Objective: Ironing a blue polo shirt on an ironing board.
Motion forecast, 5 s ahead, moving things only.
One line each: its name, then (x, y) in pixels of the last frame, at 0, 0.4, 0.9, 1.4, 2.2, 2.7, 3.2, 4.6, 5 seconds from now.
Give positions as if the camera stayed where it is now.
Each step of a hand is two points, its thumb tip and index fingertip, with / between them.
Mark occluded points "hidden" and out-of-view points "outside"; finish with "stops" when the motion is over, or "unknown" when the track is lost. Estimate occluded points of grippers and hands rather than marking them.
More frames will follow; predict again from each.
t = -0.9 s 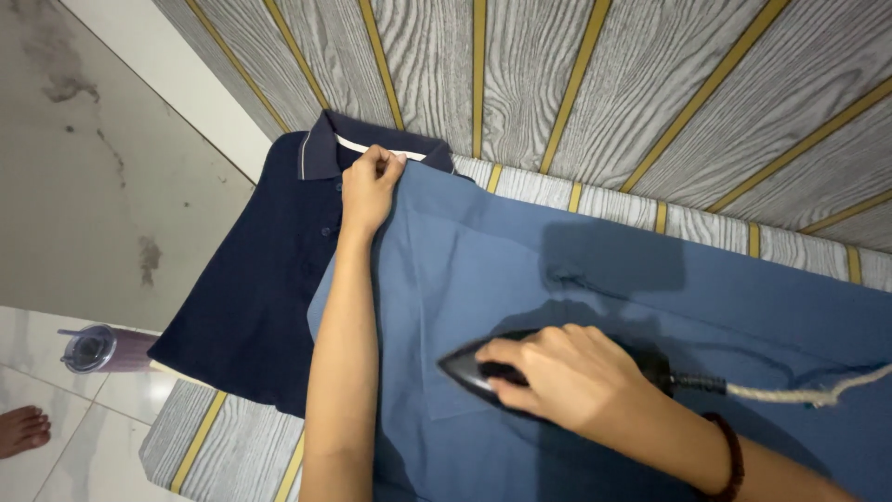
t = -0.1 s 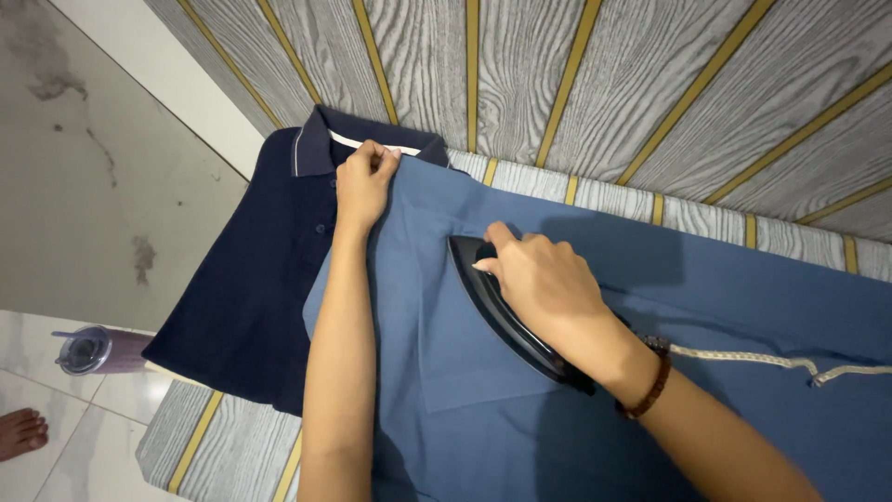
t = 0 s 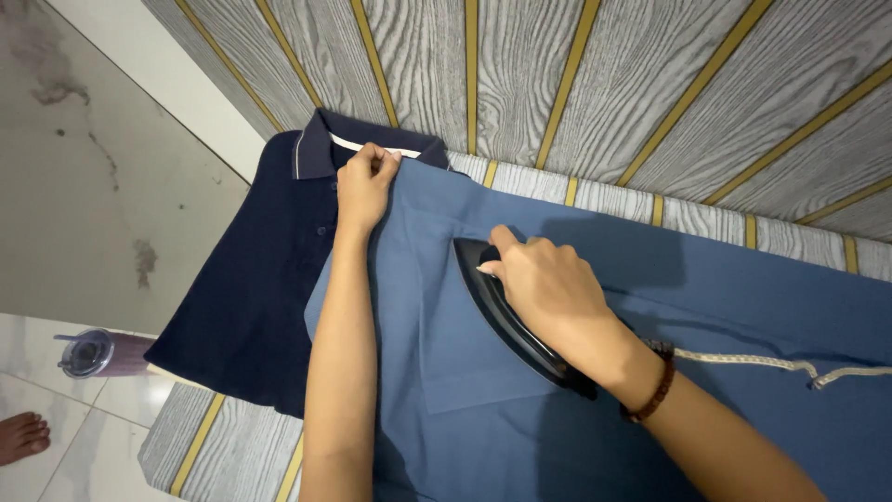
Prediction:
black clothes iron: (535, 315) (535, 312) (544, 320) (585, 365) (525, 366) (551, 380) (695, 298) (629, 279) (627, 281)
left hand: (399, 152)/(388, 164) (398, 153)/(387, 165) (398, 152)/(386, 164) (397, 152)/(387, 163) (398, 155)/(386, 166) (399, 155)/(389, 165) (457, 168)/(450, 160) (546, 293)/(545, 281) (545, 289)/(544, 282)
right hand: (482, 264)/(509, 252) (485, 256)/(515, 249) (492, 268)/(522, 258) (529, 322)/(542, 294) (473, 405)/(470, 376) (502, 415)/(486, 377) (636, 267)/(642, 244) (580, 238)/(592, 216) (579, 234)/(593, 215)

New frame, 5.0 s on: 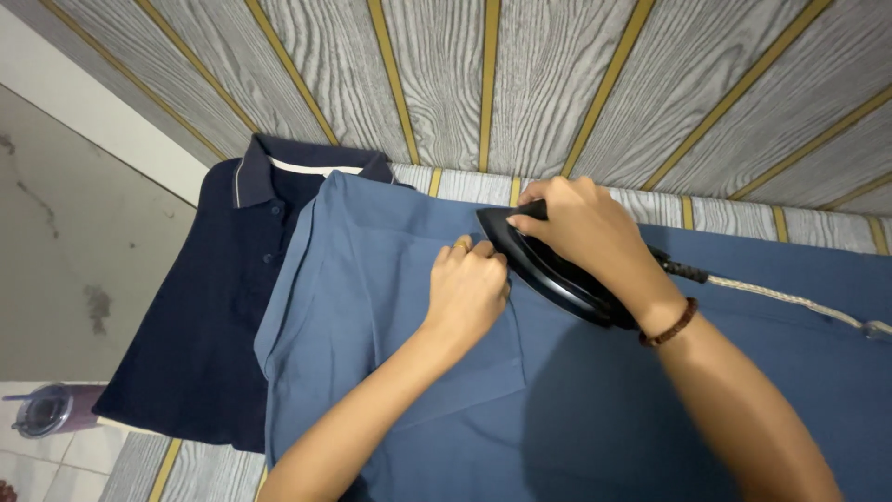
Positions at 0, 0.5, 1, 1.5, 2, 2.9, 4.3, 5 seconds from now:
black clothes iron: (566, 265) (566, 260) (577, 255) (583, 252) (646, 252) (751, 264) outside outside
left hand: (495, 282)/(492, 275) (497, 281)/(494, 275) (499, 280)/(494, 276) (471, 223)/(460, 230) (460, 224)/(454, 197) (464, 229)/(460, 201) stops
right hand: (515, 225)/(528, 205) (516, 218)/(529, 198) (522, 220)/(532, 193) (540, 225)/(547, 197) (594, 225)/(599, 199) (703, 236)/(706, 206) (888, 263)/outside outside

